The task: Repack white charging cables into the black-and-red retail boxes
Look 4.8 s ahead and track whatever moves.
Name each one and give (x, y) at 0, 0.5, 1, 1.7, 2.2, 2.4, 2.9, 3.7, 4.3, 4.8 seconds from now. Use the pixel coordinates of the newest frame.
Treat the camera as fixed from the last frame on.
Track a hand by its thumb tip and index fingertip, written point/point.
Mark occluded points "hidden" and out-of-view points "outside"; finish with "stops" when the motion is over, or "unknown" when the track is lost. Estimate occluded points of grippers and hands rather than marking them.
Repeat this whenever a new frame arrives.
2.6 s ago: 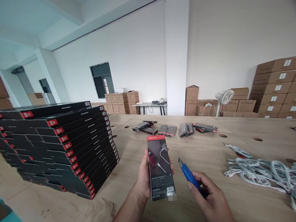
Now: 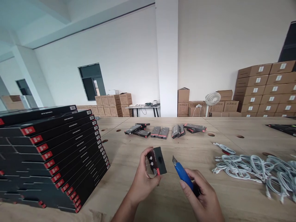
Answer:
black-and-red retail cable box: (156, 162) (150, 161) (152, 160) (153, 163) (153, 165) (153, 164) (153, 164) (159, 170) (157, 166) (163, 175)
blue utility knife: (185, 176) (176, 185) (178, 180) (181, 177) (180, 178) (175, 188) (173, 189) (179, 189) (180, 177) (192, 183)
left hand: (160, 172)/(152, 149) (152, 165)/(144, 149) (154, 170)/(146, 149) (146, 165)/(150, 155) (144, 167)/(151, 159) (145, 166)/(150, 159) (147, 168)/(153, 162) (160, 177)/(165, 173) (150, 168)/(155, 162) (153, 173)/(161, 168)
right hand: (183, 182)/(181, 172) (175, 190)/(172, 181) (179, 184)/(175, 174) (182, 181)/(179, 172) (181, 182)/(177, 174) (175, 190)/(171, 183) (172, 195)/(169, 187) (174, 183)/(175, 179) (180, 181)/(177, 174) (188, 182)/(189, 182)

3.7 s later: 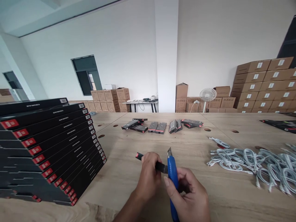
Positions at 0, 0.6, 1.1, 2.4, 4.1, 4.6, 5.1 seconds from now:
black-and-red retail cable box: (155, 164) (153, 160) (158, 169) (159, 160) hidden (156, 175) (158, 183)
blue utility knife: (173, 182) (175, 171) (187, 175) hidden (198, 182) stops
left hand: (156, 171)/(160, 167) (146, 162)/(150, 157) (148, 167)/(157, 162) (155, 166)/(163, 166) unknown
right hand: (169, 176)/(170, 172) (175, 174)/(172, 168) (183, 174)/(184, 175) (181, 173)/(180, 179) unknown

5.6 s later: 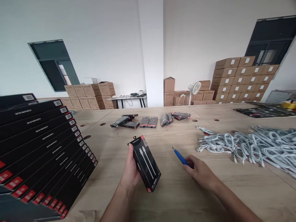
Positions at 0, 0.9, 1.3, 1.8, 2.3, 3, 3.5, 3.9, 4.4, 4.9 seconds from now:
black-and-red retail cable box: (145, 163) (157, 153) (156, 154) (161, 147) (162, 146) (155, 143) (163, 147) (161, 148) (160, 147) (157, 144)
blue utility knife: (183, 160) (175, 177) (175, 173) (168, 172) (169, 174) (183, 171) (180, 177) (176, 181) (177, 176) (171, 178)
left hand: (133, 144)/(146, 146) (161, 165)/(151, 142) (150, 148)/(142, 140) (153, 146)/(146, 147) (160, 148)/(149, 148) (155, 150)/(141, 139) (166, 164)/(153, 141) (162, 164)/(150, 139) (161, 161)/(149, 139) (150, 151)/(139, 136)
right hand: (185, 166)/(186, 167) (174, 182)/(176, 181) (173, 176)/(175, 175) (168, 185)/(170, 178) (163, 173)/(164, 176) (178, 173)/(180, 175) (177, 183)/(172, 182) (175, 193)/(170, 188) (173, 181)/(174, 182) (172, 192)/(177, 190)

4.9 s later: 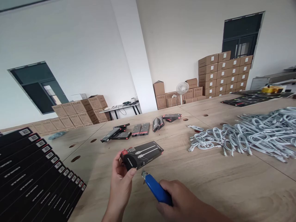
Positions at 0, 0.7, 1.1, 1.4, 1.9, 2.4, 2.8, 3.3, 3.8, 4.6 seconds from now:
black-and-red retail cable box: (142, 155) (144, 156) (144, 158) (146, 158) (153, 165) (137, 159) (146, 177) (157, 187) (158, 191) (164, 192)
blue utility knife: (158, 191) (161, 185) (162, 189) (161, 187) (171, 170) (187, 155) (177, 168) (185, 176) stops
clear plastic wrapper: hidden hidden hidden hidden hidden hidden hidden (160, 170) (171, 172) (181, 173)
left hand: (134, 165)/(123, 151) (136, 165)/(126, 151) (145, 170)/(132, 151) (149, 172)/(135, 152) (157, 183)/(146, 156) (122, 166)/(112, 149) (120, 158)/(133, 154) (146, 162)/(159, 162) (147, 164)/(158, 163) (160, 168)/(164, 169)
right hand: (161, 207)/(165, 203) (160, 196)/(165, 196) (160, 195)/(159, 197) (157, 192)/(159, 194) (166, 163)/(165, 169) (183, 148)/(182, 154) (171, 173)/(173, 166) (159, 180)/(159, 170) (170, 160)/(175, 171) (185, 147)/(189, 153)

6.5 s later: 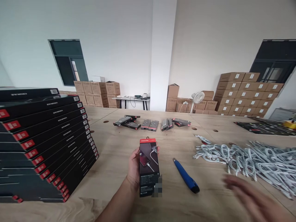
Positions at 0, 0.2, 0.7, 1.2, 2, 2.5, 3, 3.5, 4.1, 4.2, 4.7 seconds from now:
black-and-red retail cable box: (149, 168) (146, 169) (149, 159) (152, 164) (150, 163) (152, 165) (145, 162) (140, 162) (135, 170) (136, 170) (143, 164)
black inner tray: hidden hidden hidden hidden hidden hidden hidden (171, 157) (169, 165) (168, 162) (166, 159)
coiled white charging cable: hidden hidden hidden hidden hidden hidden hidden (167, 158) (170, 154) (185, 143) hidden
left hand: (143, 146)/(153, 142) (139, 145)/(151, 144) (156, 150)/(143, 138) (161, 170)/(167, 153) (164, 178)/(176, 165) (167, 181)/(175, 164) (160, 167)/(167, 156) (155, 166)/(162, 148) (155, 174)/(160, 156) (154, 173)/(159, 154) (157, 168)/(162, 147)
right hand: (209, 185)/(205, 174) (156, 179)/(152, 169) (152, 181)/(153, 174) (166, 166)/(160, 159) (169, 175)/(161, 165) (171, 171)/(165, 167) (171, 170)/(165, 165) (179, 152)/(180, 154) (186, 152)/(184, 154) (198, 147)/(198, 147) (177, 159)/(171, 152)

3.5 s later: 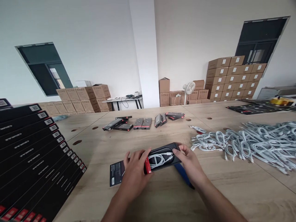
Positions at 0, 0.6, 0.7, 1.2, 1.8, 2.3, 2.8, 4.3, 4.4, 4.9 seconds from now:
black-and-red retail cable box: (130, 170) (126, 180) (127, 179) (133, 172) (140, 170) (145, 171) (147, 168) (157, 178) (158, 178) (158, 181)
black inner tray: (164, 157) (164, 166) (162, 162) (158, 161) hidden hidden hidden hidden hidden hidden
coiled white charging cable: (160, 160) (162, 155) (177, 140) hidden hidden hidden hidden hidden hidden hidden
left hand: (148, 170)/(153, 149) (149, 179)/(153, 157) (149, 178)/(151, 156) (150, 172)/(152, 148) (154, 176)/(159, 151) (159, 178)/(160, 152) (159, 169)/(150, 158) (149, 170)/(155, 164) (149, 170)/(155, 165) (147, 173)/(155, 171)
right hand: (171, 151)/(173, 152) (178, 149)/(178, 151) (190, 142)/(191, 141) (169, 160)/(162, 153) (158, 169)/(155, 163) (162, 167)/(160, 169) (165, 162)/(163, 160) (170, 172)/(165, 164) (170, 171)/(166, 165) (170, 171)/(164, 169)

